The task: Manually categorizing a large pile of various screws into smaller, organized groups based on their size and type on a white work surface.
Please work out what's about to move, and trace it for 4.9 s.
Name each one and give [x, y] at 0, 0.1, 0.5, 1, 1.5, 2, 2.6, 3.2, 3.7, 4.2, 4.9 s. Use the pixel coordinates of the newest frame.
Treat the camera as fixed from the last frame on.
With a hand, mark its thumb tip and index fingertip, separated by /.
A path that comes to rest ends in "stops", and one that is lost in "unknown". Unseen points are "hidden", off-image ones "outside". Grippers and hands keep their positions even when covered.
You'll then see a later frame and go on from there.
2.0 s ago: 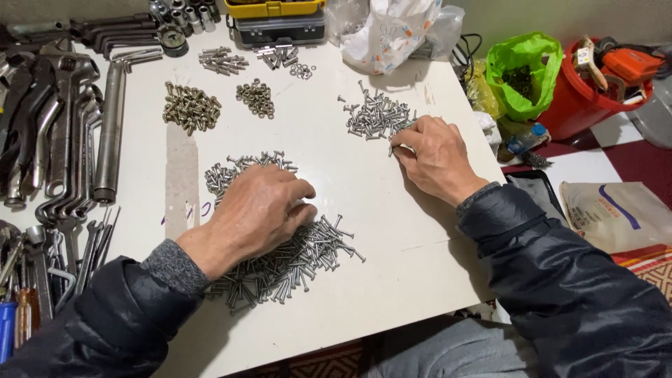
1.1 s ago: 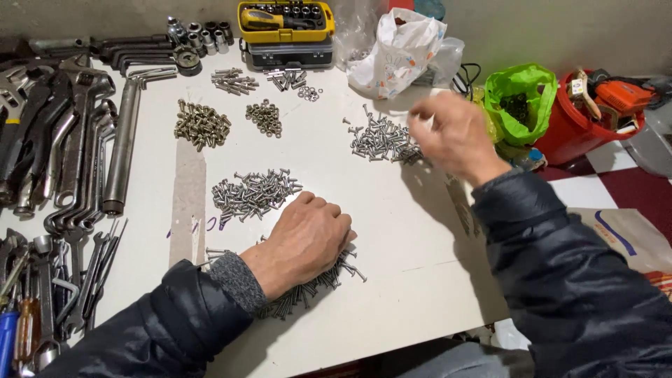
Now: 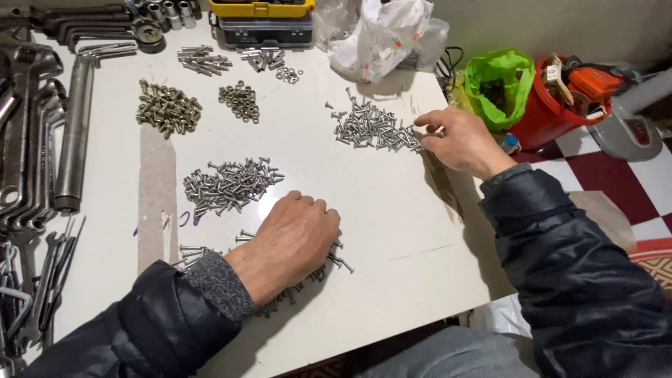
small bunch of silver screws: hidden hidden [405, 152] [399, 161] [399, 159] [399, 159] [399, 159] [387, 170] [385, 169] [378, 176] [375, 175]
left hand: [332, 221]/[316, 239] [330, 219]/[318, 237] [333, 221]/[322, 237] [332, 224]/[323, 235] [333, 224]/[325, 235] [342, 224]/[328, 233] [397, 207]/[404, 180] [375, 210]/[379, 195] [363, 218]/[363, 211] [315, 238]/[317, 232] [318, 254]/[320, 241]
right hand: [427, 141]/[418, 123] [425, 148]/[414, 131] [414, 160]/[406, 143] [410, 168]/[404, 157] [430, 139]/[420, 124] [433, 165]/[431, 152] [423, 154]/[419, 148] [402, 174]/[395, 169] [407, 183]/[402, 171] [397, 176]/[390, 166] [406, 165]/[405, 167]

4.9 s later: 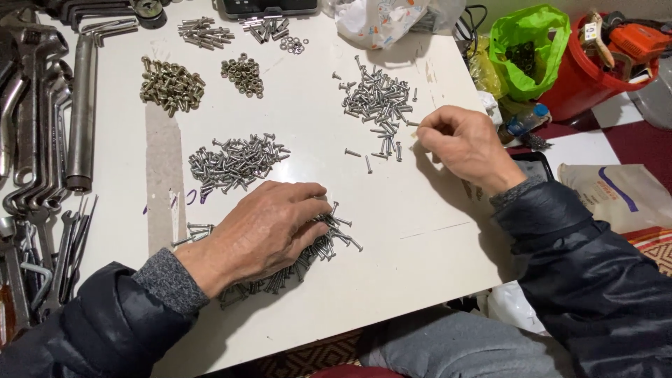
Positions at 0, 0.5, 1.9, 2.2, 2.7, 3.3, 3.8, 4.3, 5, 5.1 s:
small bunch of silver screws: [386, 148] [386, 148] [378, 160] [362, 164] [360, 166] [354, 164] [350, 167] [374, 168] [351, 187] [349, 193]
left hand: [323, 227]/[327, 214] [325, 225]/[329, 212] [321, 230]/[325, 218] [321, 230]/[325, 219] [318, 232]/[322, 220] [318, 232]/[322, 218] [320, 202]/[321, 195] [360, 164]/[357, 151] [343, 180]/[343, 176] [339, 187]/[339, 185]
right hand: [421, 135]/[419, 138] [454, 119]/[450, 115] [384, 174]/[376, 144] [369, 175]/[360, 152] [368, 147]/[358, 137] [354, 178]/[356, 155] [365, 182]/[356, 158] [396, 168]/[383, 153] [365, 187]/[359, 180] [363, 192]/[357, 185]

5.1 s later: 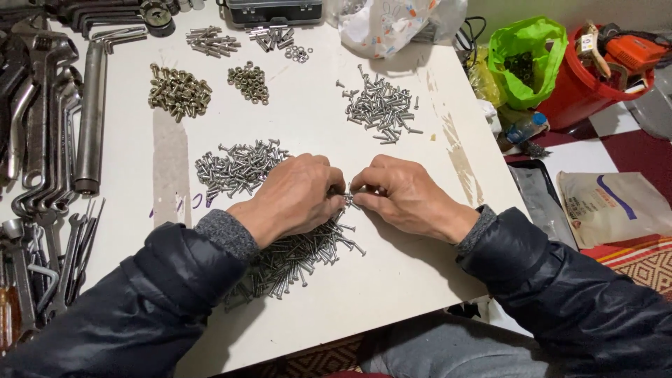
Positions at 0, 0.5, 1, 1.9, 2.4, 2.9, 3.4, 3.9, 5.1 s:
pile of long silver screws: [298, 254] [298, 254] [298, 254] [298, 254] [298, 254] [298, 254] [298, 254] [298, 254] [258, 250]
few long silver screws: [388, 136] [388, 136] [386, 145] [401, 142] [396, 145] [345, 180] [324, 207] hidden hidden
silver screw: hidden hidden hidden hidden hidden [405, 131] [405, 131] [413, 133] [395, 153]
left hand: [337, 193]/[338, 191] [353, 209]/[349, 202] [348, 216]/[344, 217] [388, 177]/[389, 159] [378, 182]/[381, 166] [285, 198]/[297, 196] [304, 217]/[316, 197] [328, 227]/[333, 199] [205, 296]/[188, 240]
right hand: [361, 198]/[355, 191] [399, 142]/[395, 126] [400, 147]/[390, 135] [414, 142]/[407, 135] [401, 151]/[398, 141] [352, 188]/[347, 177] [336, 205]/[326, 204] [428, 130]/[424, 122] [308, 242]/[309, 201]

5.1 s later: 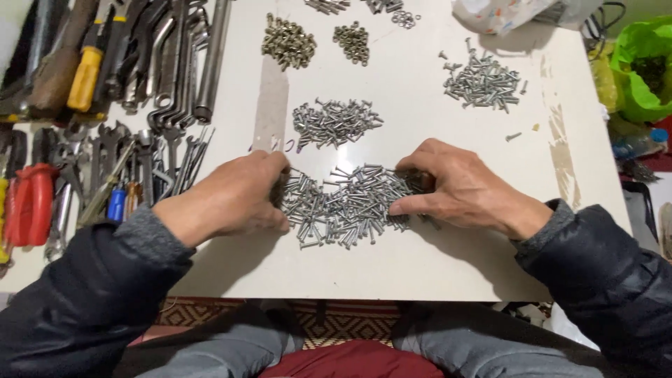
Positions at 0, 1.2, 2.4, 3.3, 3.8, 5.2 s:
pile of long silver screws: [344, 205] [330, 216] [330, 216] [330, 216] [323, 219] [348, 202]
silver screw: [513, 136] [513, 136] [513, 136] [513, 136] [513, 136] [534, 135]
left hand: [284, 234]/[278, 180] [299, 157]/[303, 155] [316, 150]/[280, 126] [277, 189]/[275, 177] [289, 188]/[290, 165] [393, 213]/[392, 209]
right hand: [391, 211]/[398, 171] [349, 162]/[322, 159] [378, 141]/[377, 127] [363, 169]/[360, 162] [351, 184]/[338, 176] [543, 134]/[542, 134]

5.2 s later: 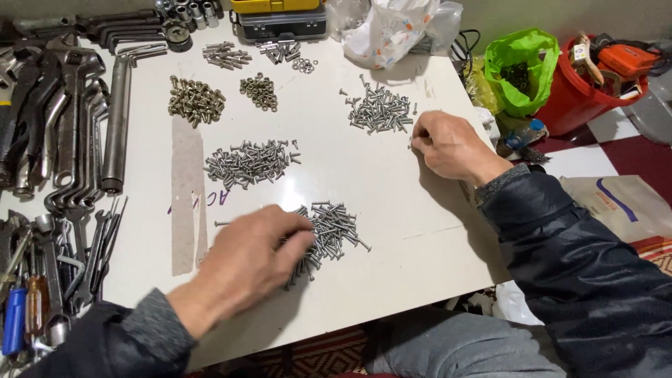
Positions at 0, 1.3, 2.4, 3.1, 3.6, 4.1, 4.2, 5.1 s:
silver screw: [412, 145] [342, 180] hidden hidden hidden hidden hidden hidden
left hand: [309, 239]/[311, 236] [345, 290]/[337, 293] [331, 289]/[332, 246] [330, 289]/[332, 255] [338, 275]/[336, 249] [339, 271]/[334, 249] [339, 271]/[336, 249] [332, 274]/[331, 257]
right hand: [419, 143]/[420, 143] [361, 184]/[358, 176] [379, 137]/[371, 122] [381, 146]/[368, 136] [384, 147]/[374, 140] [391, 150]/[388, 148] [393, 149]/[389, 147] [376, 143]/[372, 138]

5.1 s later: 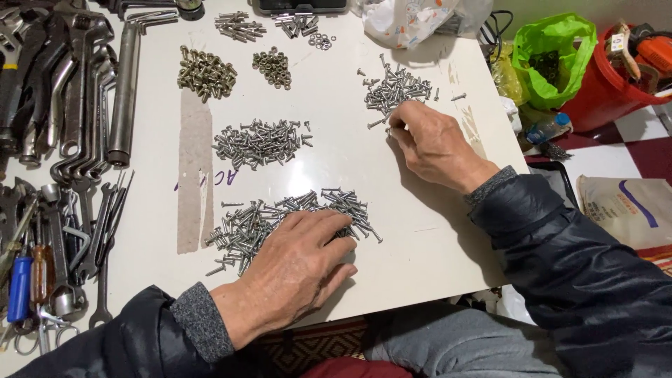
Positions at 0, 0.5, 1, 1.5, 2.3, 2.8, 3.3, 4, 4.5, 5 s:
short silver screw: hidden hidden [376, 139] [376, 139] [369, 138] [337, 142] [290, 137] hidden hidden hidden
left hand: [345, 268]/[344, 251] [345, 268]/[343, 252] [276, 212]/[293, 199] [295, 221]/[306, 211] [312, 235]/[320, 222] [321, 234]/[311, 204] [314, 223]/[297, 189] [319, 201]/[298, 165] [356, 236]/[345, 203] [363, 220]/[357, 199]
right hand: [401, 131]/[398, 126] [372, 125]/[374, 126] [339, 186]/[326, 188] [416, 134]/[402, 122] [375, 139]/[372, 135] [345, 138]/[342, 135] [291, 131]/[290, 126] [438, 126]/[437, 115] [432, 130]/[428, 122] [434, 126]/[432, 124]

